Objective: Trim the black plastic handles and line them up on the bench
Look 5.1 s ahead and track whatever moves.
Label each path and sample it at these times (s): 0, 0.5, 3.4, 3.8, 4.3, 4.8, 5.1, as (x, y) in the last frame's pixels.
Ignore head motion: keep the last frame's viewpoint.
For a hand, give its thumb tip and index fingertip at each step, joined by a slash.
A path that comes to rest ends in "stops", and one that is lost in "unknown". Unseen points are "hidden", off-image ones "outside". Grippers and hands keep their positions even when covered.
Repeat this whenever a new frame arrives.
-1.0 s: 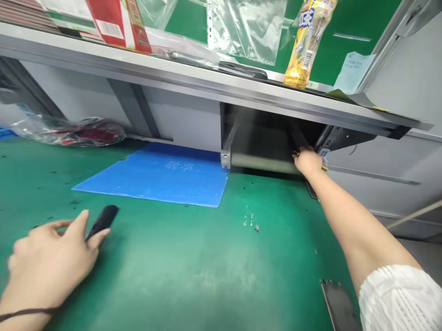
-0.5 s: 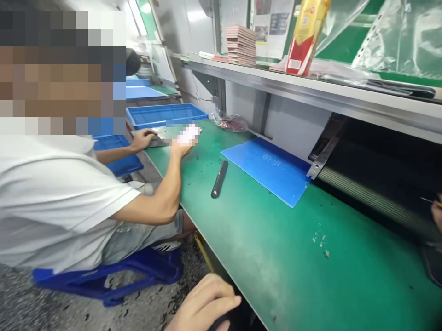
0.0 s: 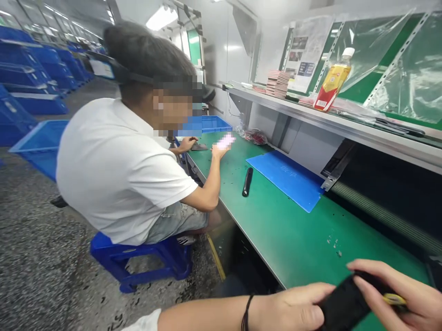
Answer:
black plastic handle: (345, 303) (242, 292) (244, 283) (243, 276) (245, 276) (243, 267) (240, 258)
yellow trimming knife: (394, 299) (260, 298) (290, 269) (282, 277) (280, 285) (274, 295) (269, 308)
left hand: (319, 313)/(345, 296) (246, 272)/(266, 265) (248, 264)/(255, 243) (247, 257)/(253, 237) unknown
right hand: (342, 273)/(340, 261) (243, 288)/(240, 295) (246, 274)/(266, 274) (235, 292)/(258, 284) (232, 305)/(253, 300) (228, 314)/(249, 308) outside/(244, 324)

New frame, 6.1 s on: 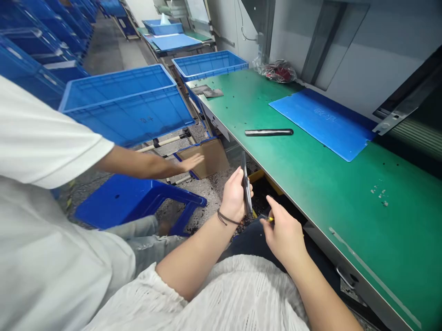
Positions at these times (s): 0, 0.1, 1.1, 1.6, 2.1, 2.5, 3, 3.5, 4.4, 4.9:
black plastic handle: (247, 187) (249, 191) (239, 208) (239, 208) (248, 229) (248, 230) (235, 226) (243, 227) (263, 241) (271, 238)
left hand: (246, 166)/(246, 172) (246, 168)/(247, 173) (238, 194)/(240, 211) (238, 194)/(240, 210) (250, 217)/(245, 224) (247, 216)/(244, 224) (238, 209)/(237, 224) (246, 219)/(244, 226) (269, 225)/(265, 236) (272, 229)/(264, 242)
right hand: (264, 219)/(263, 206) (254, 223)/(257, 210) (273, 211)/(274, 224) (272, 212)/(268, 200) (240, 252)/(267, 242) (251, 236)/(258, 235) (269, 217)/(264, 194) (234, 257)/(257, 248) (273, 234)/(279, 240) (274, 237)/(294, 236)

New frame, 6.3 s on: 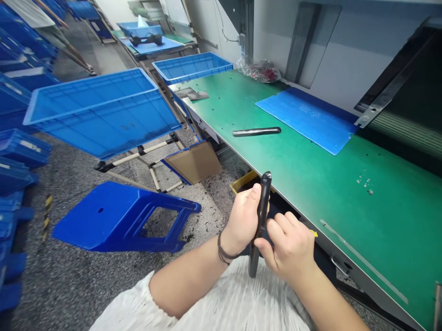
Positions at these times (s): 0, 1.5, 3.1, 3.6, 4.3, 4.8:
black plastic handle: (260, 223) (229, 188) (254, 125) stops
black plastic handle: hidden hidden hidden outside (378, 277) (234, 174)
yellow trimming knife: (297, 233) hidden hidden outside outside (284, 244)
left hand: (259, 180)/(262, 206) (211, 156)/(222, 169) unknown
right hand: (257, 241)/(271, 241) (260, 226)/(251, 213) unknown

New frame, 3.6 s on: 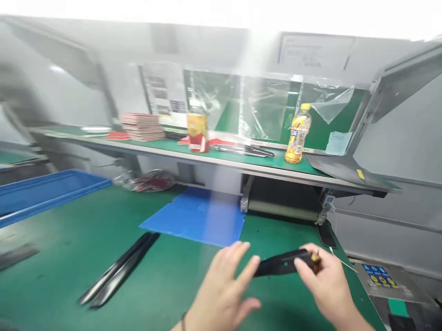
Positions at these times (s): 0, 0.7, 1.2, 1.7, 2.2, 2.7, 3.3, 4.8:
black plastic handle: (283, 264) outside outside outside outside outside outside outside
yellow trimming knife: (316, 258) outside outside outside outside (176, 280) (177, 307) outside
right hand: (296, 253)/(297, 257) outside unknown

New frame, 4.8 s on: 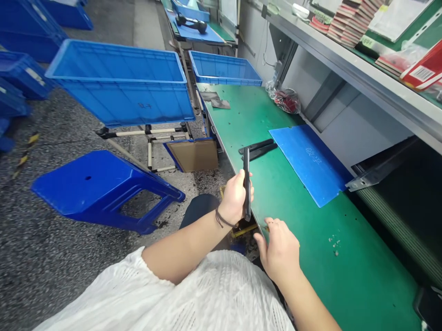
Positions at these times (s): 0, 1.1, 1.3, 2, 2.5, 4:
black plastic handle: (247, 184) (228, 184) (232, 188) (256, 230) (259, 238) (259, 241)
yellow trimming knife: (268, 227) (276, 250) (261, 244) (279, 242) (295, 241) (300, 243)
left hand: (244, 166)/(250, 176) (224, 167)/(230, 175) (229, 174)/(235, 180) (257, 216)/(255, 228) (262, 225)/(256, 234) (260, 224)/(255, 238)
right hand: (257, 232)/(260, 226) (257, 243)/(253, 226) (244, 236)/(249, 225) (268, 246)/(265, 240) (252, 264)/(273, 251) (259, 268)/(276, 263)

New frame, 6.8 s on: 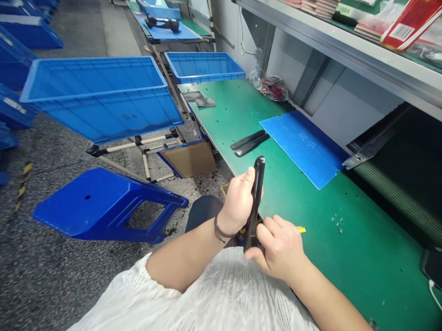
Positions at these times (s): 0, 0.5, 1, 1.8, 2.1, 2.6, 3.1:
black plastic handle: (254, 204) (242, 195) (224, 188) (249, 219) (254, 224) (253, 223) (257, 215)
yellow trimming knife: (285, 230) (285, 236) (282, 236) (273, 228) (264, 222) (296, 229) (295, 224)
left hand: (253, 165)/(254, 192) (228, 154)/(241, 173) (201, 154)/(213, 169) (246, 204)/(244, 216) (252, 210)/(245, 218) (251, 207)/(244, 219) (256, 197)/(245, 215)
right hand: (245, 255)/(263, 244) (241, 242)/(261, 246) (267, 229)/(250, 211) (266, 234)/(262, 230) (253, 254)/(265, 235) (250, 244)/(271, 246) (266, 229)/(275, 236)

